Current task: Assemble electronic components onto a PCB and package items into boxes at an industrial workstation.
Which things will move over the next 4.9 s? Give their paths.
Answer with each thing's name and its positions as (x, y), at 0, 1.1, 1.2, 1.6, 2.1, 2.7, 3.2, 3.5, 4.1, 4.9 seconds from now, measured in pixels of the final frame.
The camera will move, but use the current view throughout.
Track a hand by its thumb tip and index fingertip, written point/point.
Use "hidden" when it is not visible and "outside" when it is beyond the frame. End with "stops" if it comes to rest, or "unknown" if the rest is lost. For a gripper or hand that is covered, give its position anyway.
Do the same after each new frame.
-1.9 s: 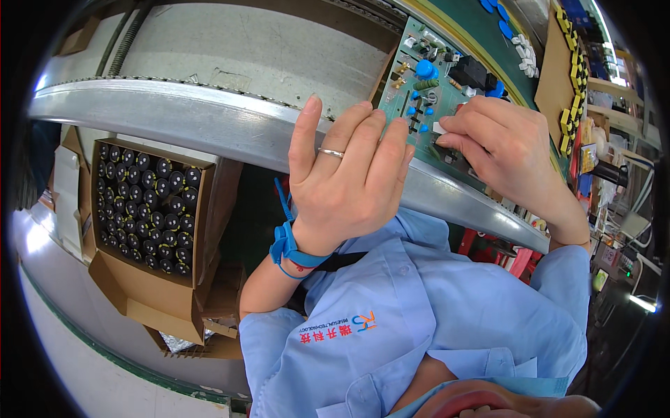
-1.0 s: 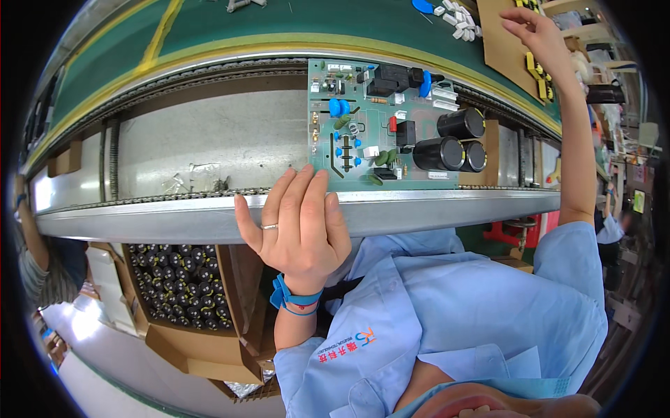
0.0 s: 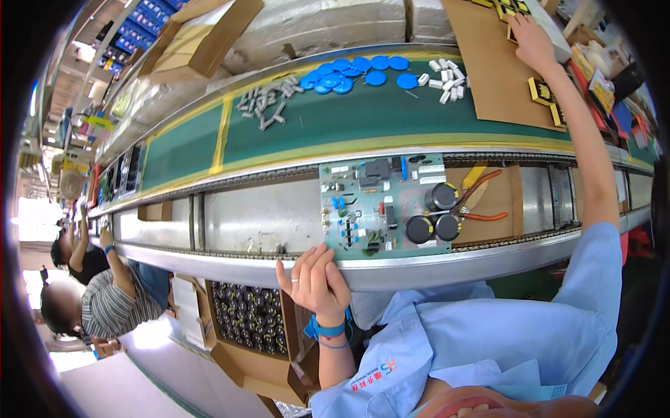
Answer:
yellow and black transformer: (517, 31) (371, 203) (371, 206) (377, 203) (393, 190) (394, 193) (390, 199) (387, 203) (381, 199) (377, 205)
left hand: (327, 262)/(331, 253) (339, 261)/(337, 260) stops
right hand: (525, 40)/(509, 13) (392, 213)/(359, 193) (391, 216)/(357, 196) (400, 216)/(363, 192) (400, 209)/(381, 174) (400, 213)/(377, 177) (395, 224)/(372, 186) (393, 222)/(367, 191) (386, 215)/(358, 188) (378, 224)/(354, 198)

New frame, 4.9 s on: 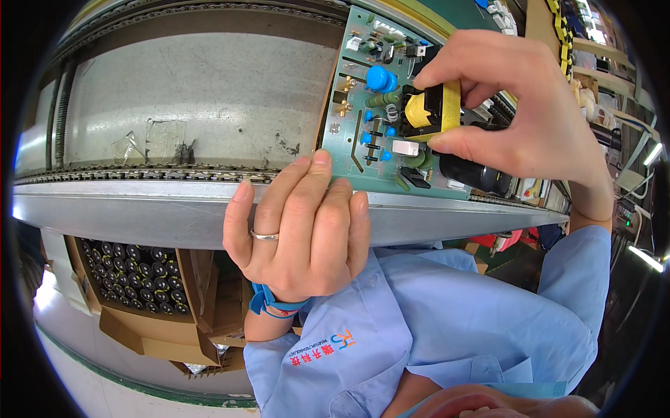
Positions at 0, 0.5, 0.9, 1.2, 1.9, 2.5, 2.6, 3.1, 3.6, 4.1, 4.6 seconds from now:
gray cylindrical resistor: hidden hidden outside outside (379, 167) (375, 172) stops
left hand: (352, 190)/(336, 187) (339, 186)/(329, 191) (348, 186)/(345, 187) (343, 180)/(341, 183) (352, 184)/(346, 182) (353, 187)/(349, 183) (354, 187)/(350, 183) (350, 191)/(341, 188) (352, 190)/(344, 185) (354, 188)/(349, 183) (357, 187)/(351, 183)
right hand: (449, 143)/(432, 85) (451, 125)/(433, 68) outside outside (400, 162)/(401, 155) (408, 165)/(402, 162) (406, 167)/(399, 163) (349, 50)/(340, 34) outside (411, 139)/(393, 131) (413, 149)/(394, 135)

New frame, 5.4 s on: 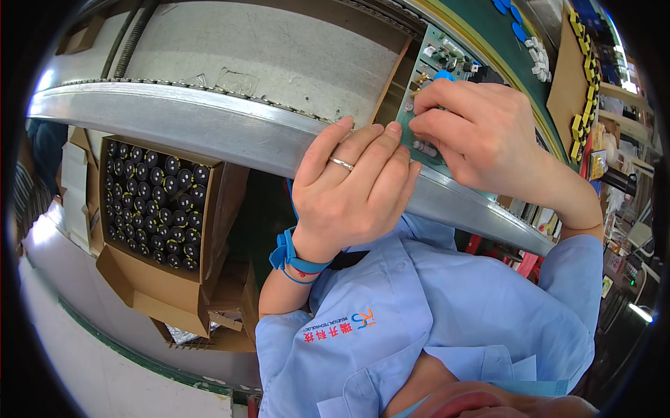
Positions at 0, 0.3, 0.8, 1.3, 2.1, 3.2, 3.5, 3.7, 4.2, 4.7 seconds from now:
green circuit board: (455, 99) (455, 99) (479, 120) (518, 159) (561, 209) hidden hidden hidden hidden hidden
gray cylindrical resistor: (414, 117) (410, 114) (360, 108) (360, 108) hidden hidden hidden hidden hidden hidden
left hand: (403, 157)/(400, 154) (405, 156)/(402, 154) (307, 136)/(311, 137) (290, 134)/(295, 126) (279, 67)/(276, 85) (441, 4)/outside (437, 2)/outside (437, 7)/(432, 3) (463, 56)/(485, 5) (477, 34)/outside
right hand: (439, 136)/(430, 127) (440, 132)/(431, 125) (404, 183)/(390, 146) (458, 209)/(457, 173) (535, 219)/(535, 214) unknown

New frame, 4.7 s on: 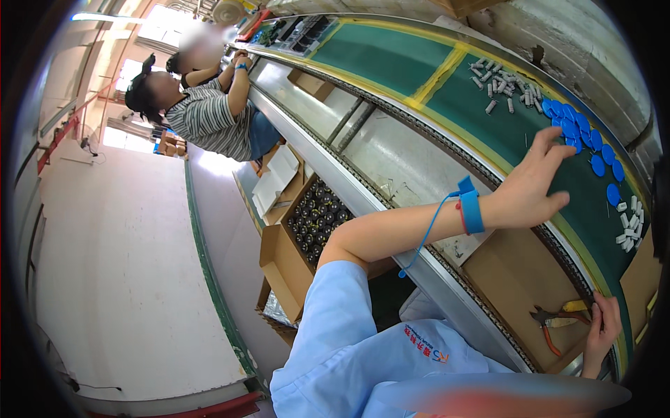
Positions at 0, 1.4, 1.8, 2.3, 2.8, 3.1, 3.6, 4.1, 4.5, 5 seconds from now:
bunch of blue disc components: (579, 134) (578, 133) (580, 137) (588, 144) (594, 155) stops
left hand: (562, 201)/(571, 151) (561, 135)/(560, 98) (568, 171)/(571, 126) (575, 174)/(581, 133) (585, 163)/(589, 136) (609, 202)/(624, 191) (598, 191)/(608, 182) (572, 179)/(586, 176) (581, 221)/(591, 195) (575, 232)/(588, 224)
right hand: (598, 307)/(597, 296) (617, 301)/(619, 280) (615, 302)/(617, 284) (614, 302)/(614, 287) (610, 301)/(610, 289) (609, 299)/(609, 289) unknown

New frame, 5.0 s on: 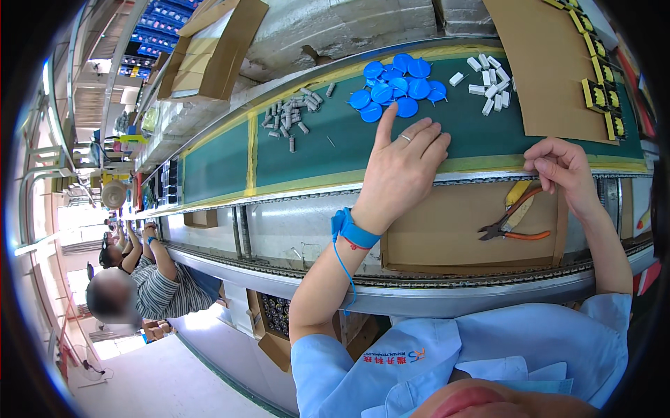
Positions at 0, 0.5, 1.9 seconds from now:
left hand: (440, 156)/(444, 137) (427, 184)/(453, 181) (335, 144)/(321, 140)

